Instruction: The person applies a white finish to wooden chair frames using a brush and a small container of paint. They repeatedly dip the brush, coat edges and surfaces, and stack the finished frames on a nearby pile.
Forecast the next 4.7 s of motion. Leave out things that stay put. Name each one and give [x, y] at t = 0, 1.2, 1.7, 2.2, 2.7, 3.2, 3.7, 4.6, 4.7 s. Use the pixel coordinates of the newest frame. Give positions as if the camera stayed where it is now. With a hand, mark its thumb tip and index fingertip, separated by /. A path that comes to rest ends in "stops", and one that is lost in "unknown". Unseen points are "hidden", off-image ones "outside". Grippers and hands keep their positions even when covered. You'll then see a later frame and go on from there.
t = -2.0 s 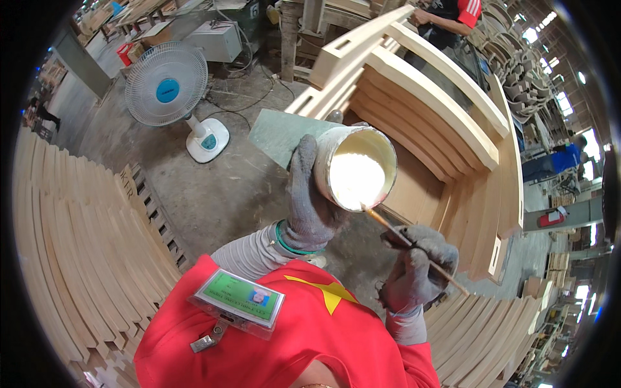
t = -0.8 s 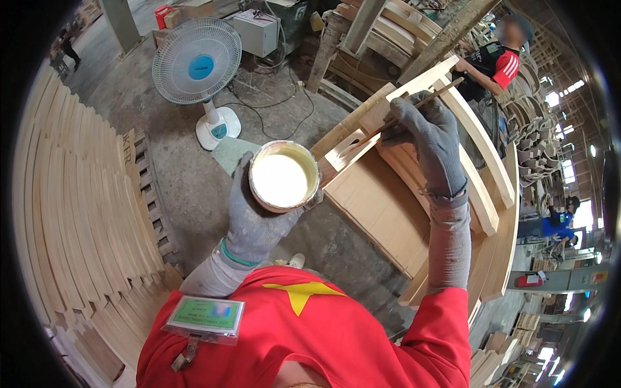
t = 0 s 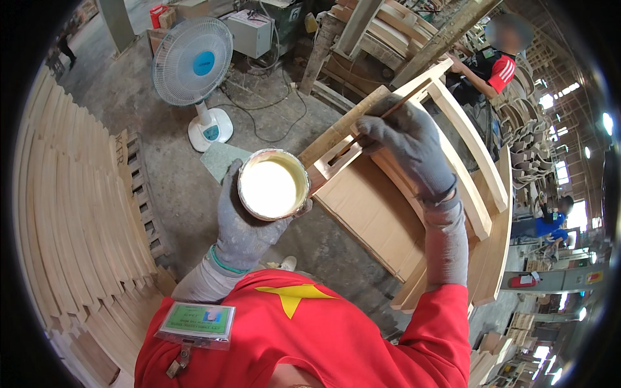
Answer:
small round cup of white finish: [274, 184] [257, 182] [244, 175] [227, 148] [260, 161] [411, 361] [407, 348] [378, 186] [381, 188]
thin wooden-handled brush: [380, 118] [378, 120] [382, 125] [379, 121] [445, 170] [460, 387] outside [400, 213] [396, 210]
flat grey-green sheet: [222, 160] [212, 159] [202, 151] [190, 126] [216, 117] [428, 334] [412, 326] [361, 165] [361, 171]
left hand: [283, 197]/[280, 157] [278, 198]/[268, 157] [279, 206]/[252, 155] [259, 179]/[244, 135] [223, 136]/[273, 127] [404, 349]/[417, 328] [389, 350]/[408, 321] [354, 183]/[358, 174] [351, 178]/[354, 176]
right hand: [365, 120]/[366, 121] [373, 130]/[370, 121] [382, 132]/[381, 125] [381, 128]/[382, 123] [443, 174]/[448, 163] [438, 367]/[449, 366] outside [388, 221]/[387, 217] [389, 215]/[383, 212]

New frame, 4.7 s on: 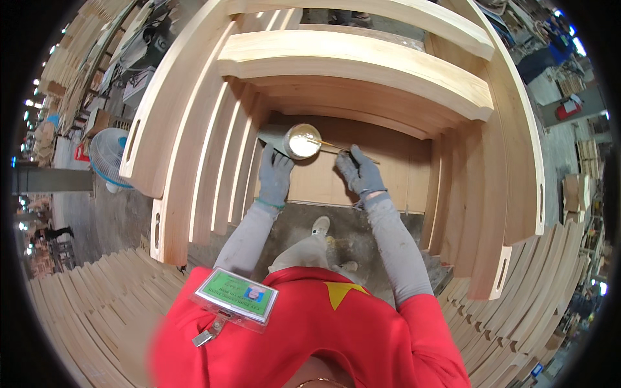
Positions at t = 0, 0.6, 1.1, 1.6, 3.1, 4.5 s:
thin wooden-handled brush: [342, 149] [359, 158] hidden hidden hidden hidden
H-shaped wooden chair frame: hidden [565, 299] [565, 299] [565, 299] [591, 210] [522, 145]
left hand: [274, 153]/[280, 145] [387, 249]/[386, 255] [482, 215]/[481, 193] [507, 149]/[490, 137] [555, 240]/[550, 224] [465, 180]/[455, 157]
right hand: [349, 153]/[344, 150] [408, 264]/[404, 255] [469, 328]/[471, 321] [519, 298]/[520, 289] [603, 218]/[600, 210] [523, 215]/[525, 208]

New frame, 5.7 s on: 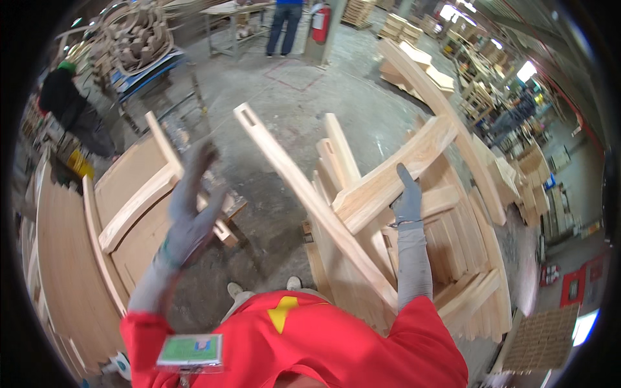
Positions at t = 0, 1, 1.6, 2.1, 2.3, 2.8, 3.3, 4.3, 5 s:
H-shaped wooden chair frame: [396, 173] [113, 191] [130, 202] stops
H-shaped wooden chair frame: [471, 301] [471, 301] [471, 301] [477, 303] [470, 303] [479, 289] [355, 61] [119, 201] [120, 199]
left hand: [221, 190]/[203, 143] [121, 199]/[108, 192] [118, 210]/[124, 207] [182, 178]/[198, 176] [212, 182]/[229, 180] [290, 209]/[307, 212] [284, 221]/[255, 173] [95, 280]/[91, 266] [94, 257]/[83, 251]
right hand: [401, 168]/[404, 160] [229, 220]/[241, 198] [205, 229]/[216, 211] [468, 293]/[482, 293] [471, 310]/[468, 309] [482, 295]/[479, 288] [423, 63]/[410, 49] [130, 193]/[133, 198] [270, 250]/[274, 236]

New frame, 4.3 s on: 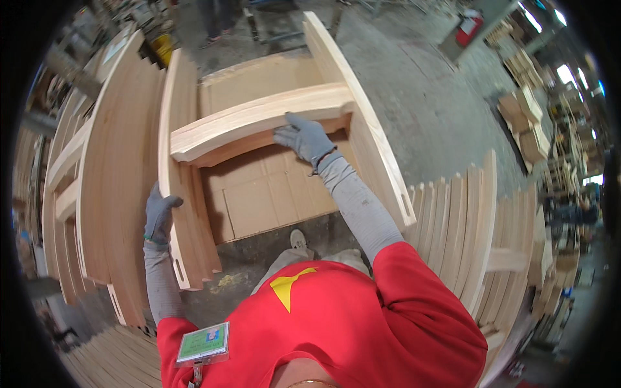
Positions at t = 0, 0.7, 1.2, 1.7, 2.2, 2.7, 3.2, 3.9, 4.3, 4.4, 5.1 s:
H-shaped wooden chair frame: [506, 260] [506, 260] [502, 258] [515, 260] [552, 138] [291, 122] [264, 105] [257, 99] stops
H-shaped wooden chair frame: hidden [483, 346] [483, 346] [483, 346] [483, 346] [483, 346] [483, 346] [483, 346] [482, 351] [474, 347] [513, 353]
left hand: [176, 201]/[174, 179] [184, 170]/[165, 155] [339, 145]/[315, 106] [446, 284]/[454, 249] [447, 227]/[423, 174] [196, 274]/[180, 230] [165, 228]/[161, 193] [241, 188]/[210, 138] [373, 218]/[378, 182] [388, 227]/[396, 194] [502, 335]/[518, 308]
right hand: [288, 115]/[280, 120] [441, 257]/[441, 243] [503, 261]/[497, 259] [516, 259]/[514, 251] [578, 192]/[571, 169] [356, 131]/[347, 118] [305, 112]/[291, 112] [466, 263]/[469, 254] [487, 341]/[491, 344] [483, 347]/[482, 355] [505, 360]/[505, 357]

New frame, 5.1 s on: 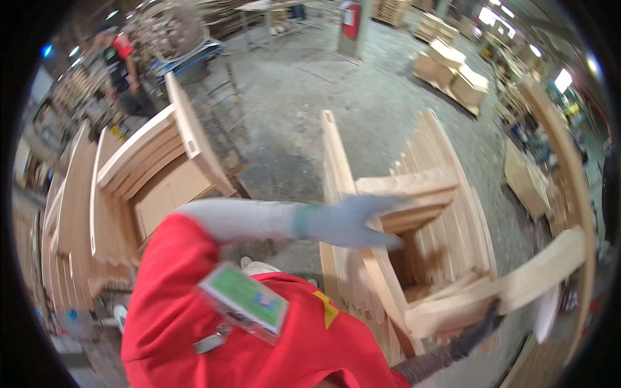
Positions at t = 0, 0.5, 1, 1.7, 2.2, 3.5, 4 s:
H-shaped wooden chair frame: [505, 286] [254, 29] [103, 105] [133, 124] [131, 133] stops
H-shaped wooden chair frame: hidden hidden hidden [442, 307] [442, 307] [507, 271] [295, 3]
left hand: [387, 248]/[402, 200] [352, 155]/[373, 97] [113, 95]/[120, 89] [136, 134]/[139, 132] [128, 127]/[136, 123] [359, 282]/[369, 251] [214, 165]/[203, 130]
right hand: [497, 303]/[501, 300] [461, 130]/[490, 73] [245, 184]/[270, 133] [196, 154]/[209, 128] [244, 176]/[254, 159] [514, 277]/[521, 269] outside

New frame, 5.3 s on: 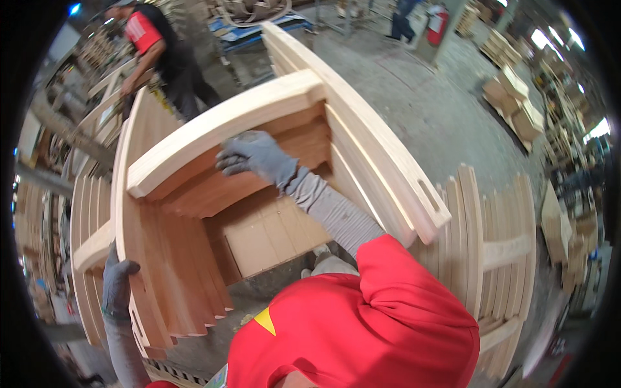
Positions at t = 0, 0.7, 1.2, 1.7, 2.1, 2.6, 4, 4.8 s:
H-shaped wooden chair frame: [506, 251] [506, 251] [501, 247] [526, 243] [580, 180] hidden [164, 120] [267, 123]
left hand: [132, 270]/[130, 232] [254, 243]/[227, 124] [521, 217]/[547, 105] [513, 207]/[562, 132] unknown
right hand: [231, 142]/[225, 148] [457, 262]/[452, 254] [501, 247]/[500, 247] [531, 246]/[529, 239] [584, 198]/[584, 187] unknown

